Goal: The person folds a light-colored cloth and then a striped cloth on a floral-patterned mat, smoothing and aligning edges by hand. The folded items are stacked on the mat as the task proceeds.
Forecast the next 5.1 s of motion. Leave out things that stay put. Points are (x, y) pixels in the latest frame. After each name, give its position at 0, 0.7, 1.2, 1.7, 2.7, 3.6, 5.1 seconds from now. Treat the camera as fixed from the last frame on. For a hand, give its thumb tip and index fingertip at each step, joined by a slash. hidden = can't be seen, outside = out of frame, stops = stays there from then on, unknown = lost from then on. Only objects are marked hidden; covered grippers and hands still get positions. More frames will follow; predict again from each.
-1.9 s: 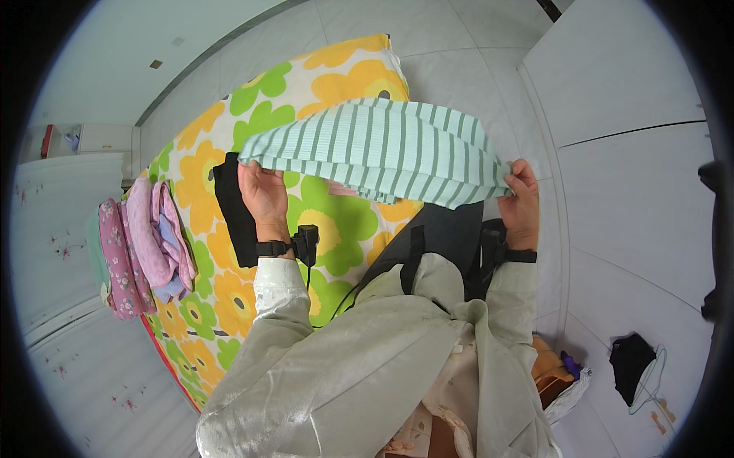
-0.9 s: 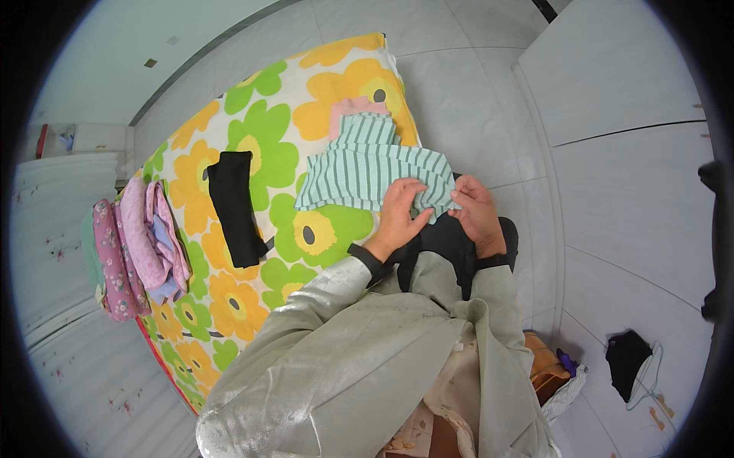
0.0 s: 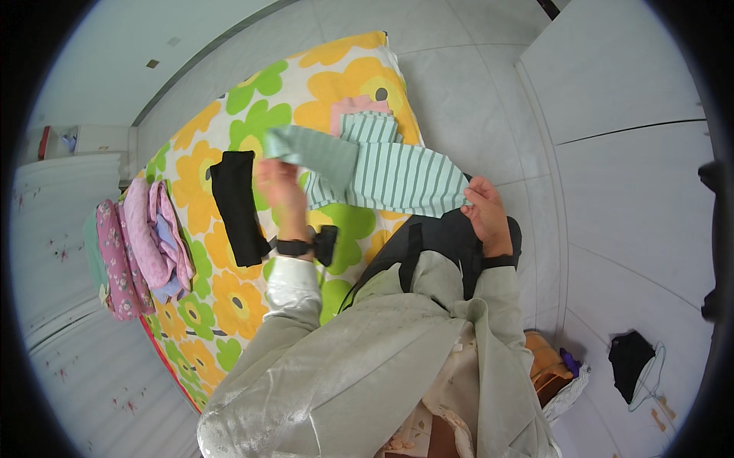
mint green striped cloth: (373, 174) (353, 176) (350, 179) (374, 224) (423, 208) (429, 208) (436, 194)
left hand: (274, 157)/(277, 156) (232, 200)/(223, 198) (391, 191)/(391, 180) (385, 199)/(392, 204) (412, 216)/(414, 200) (356, 222)/(360, 213) (410, 199)/(407, 208)
right hand: (468, 189)/(471, 186) (493, 192)/(497, 190) (505, 188)/(509, 185) (510, 178)/(508, 167) (490, 187)/(472, 182) (578, 199)/(561, 176) (446, 204)/(438, 180)

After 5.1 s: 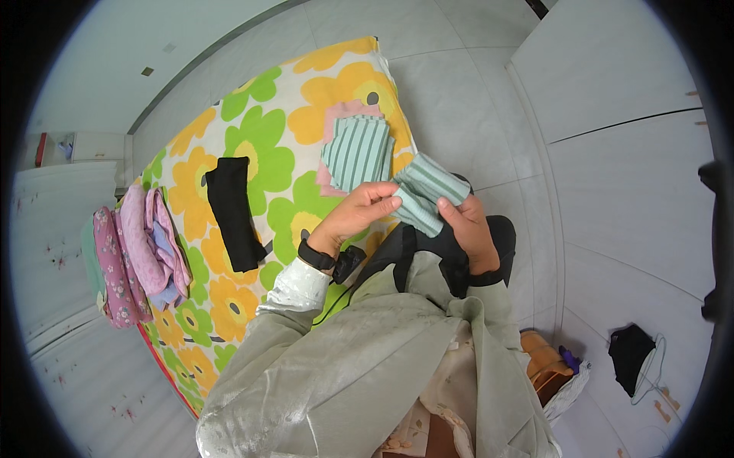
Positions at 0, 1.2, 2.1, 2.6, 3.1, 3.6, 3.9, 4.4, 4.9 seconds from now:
mint green striped cloth: (428, 192) (404, 201) (386, 185) (372, 170) (377, 184) (387, 209) (379, 155) (373, 167) (382, 188)
left hand: (402, 198)/(400, 207) (394, 194)/(403, 174) (349, 157)/(366, 146) (341, 163)/(358, 150) (331, 163)/(356, 151) (291, 167)/(302, 157) (242, 168)/(247, 164) (355, 193)/(348, 191) (325, 192)/(318, 183)
right hand: (438, 202)/(429, 179) (454, 191)/(448, 172) (422, 202)/(411, 183) (425, 192)/(422, 191) (428, 221)/(424, 220) (521, 187)/(511, 183) (538, 184)/(529, 175) (400, 207)/(400, 171) (444, 179)/(443, 180)

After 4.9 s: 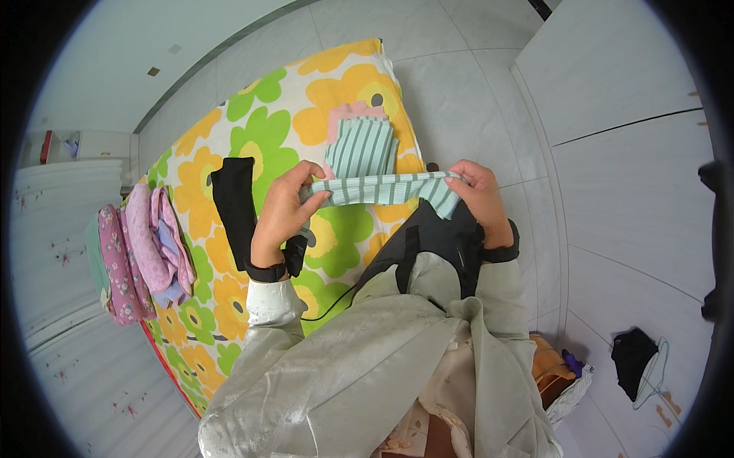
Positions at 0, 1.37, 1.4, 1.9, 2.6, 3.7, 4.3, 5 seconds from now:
mint green striped cloth: (384, 189) (397, 155) (397, 152) (394, 147) (395, 157) (412, 169) (402, 155) (364, 180)
left hand: (327, 192)/(321, 184) (389, 167)/(398, 151) (387, 164)/(396, 148) (373, 172)/(366, 147) (366, 178)/(337, 158) (366, 175)/(374, 151) (370, 180)/(353, 163) (261, 171)/(268, 162)
right hand: (446, 180)/(446, 181) (408, 203)/(408, 193) (406, 206)/(407, 195) (436, 178)/(441, 177) (458, 167)/(446, 157) (455, 183)/(444, 162) (439, 177)/(439, 162) (456, 189)/(464, 190)

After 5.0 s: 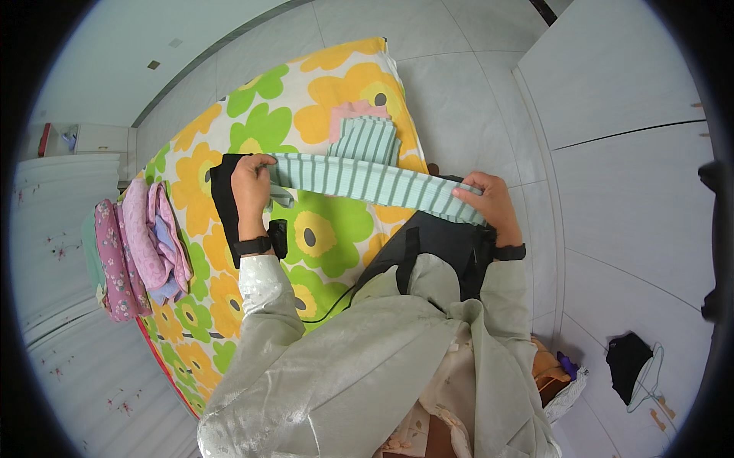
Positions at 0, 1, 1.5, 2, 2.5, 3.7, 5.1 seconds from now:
mint green striped cloth: (367, 181) (368, 161) (364, 162) (361, 167) (359, 170) (359, 172) (358, 177)
left hand: (262, 169)/(269, 160) (349, 188)/(350, 163) (358, 188)/(366, 181) (347, 189)/(353, 186) (345, 205)/(340, 202) (326, 213)/(327, 210) (300, 253)/(302, 256)
right hand: (458, 192)/(466, 193) (382, 196)/(380, 184) (367, 197)/(366, 186) (370, 208)/(363, 198) (372, 208)/(366, 199) (366, 204)/(376, 206) (397, 221)/(386, 217)

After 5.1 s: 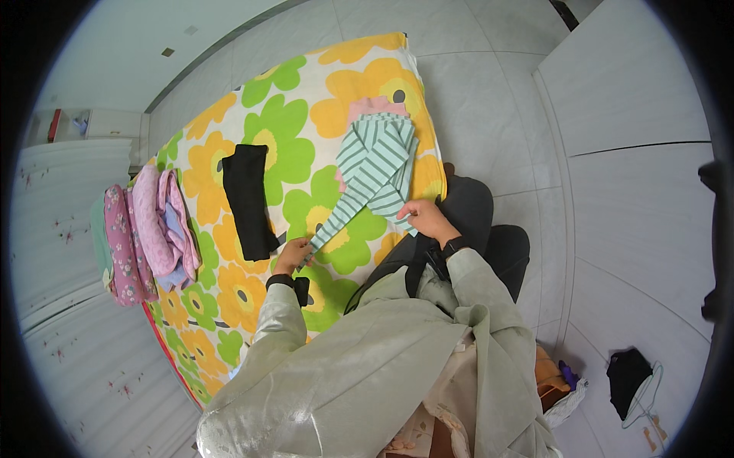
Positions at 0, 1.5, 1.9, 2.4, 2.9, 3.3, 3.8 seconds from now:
mint green striped cloth: (373, 174) (376, 174) (375, 173) (378, 171) (381, 171) (383, 166) (385, 164)
left hand: (311, 247)/(313, 250) (354, 191)/(353, 189) (357, 182)/(356, 185) (359, 175)/(356, 176) (365, 195)/(359, 196) (348, 166)/(343, 165) (346, 155)/(342, 159)
right hand: (410, 220)/(399, 216) (395, 222)/(388, 221) (402, 218)/(396, 218) (412, 217)/(410, 217) (423, 208)/(420, 208) (440, 189)/(440, 186) (446, 185)/(446, 176)

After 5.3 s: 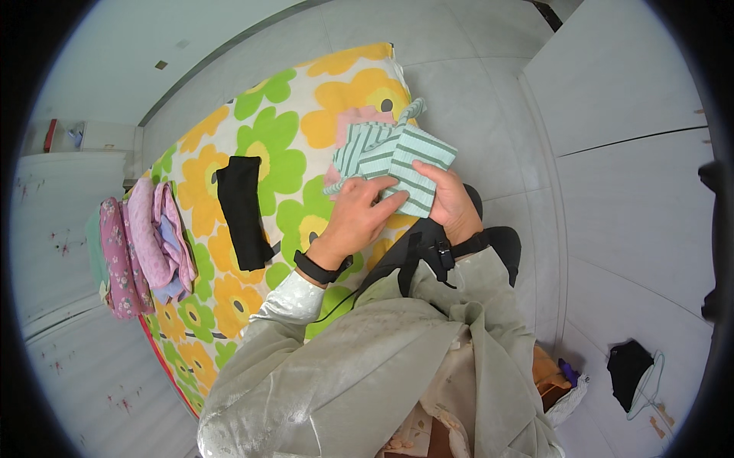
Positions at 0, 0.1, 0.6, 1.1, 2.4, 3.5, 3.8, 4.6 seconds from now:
mint green striped cloth: (407, 166) (402, 168) (410, 191) (408, 195) (391, 191) (386, 193) stops
left hand: (388, 210)/(400, 200) (383, 219)/(391, 209) (347, 192)/(372, 185) (347, 177)/(340, 159) (348, 176)/(370, 163) (363, 188)/(376, 179) (346, 181)/(370, 169) (380, 196)/(384, 179)
right hand: (419, 163)/(405, 149) (421, 164)/(407, 151) (435, 183)/(419, 170) (422, 192)/(416, 173) (396, 222)/(411, 180) (388, 215)/(381, 181) (427, 191)/(423, 174) (411, 208)/(401, 199)

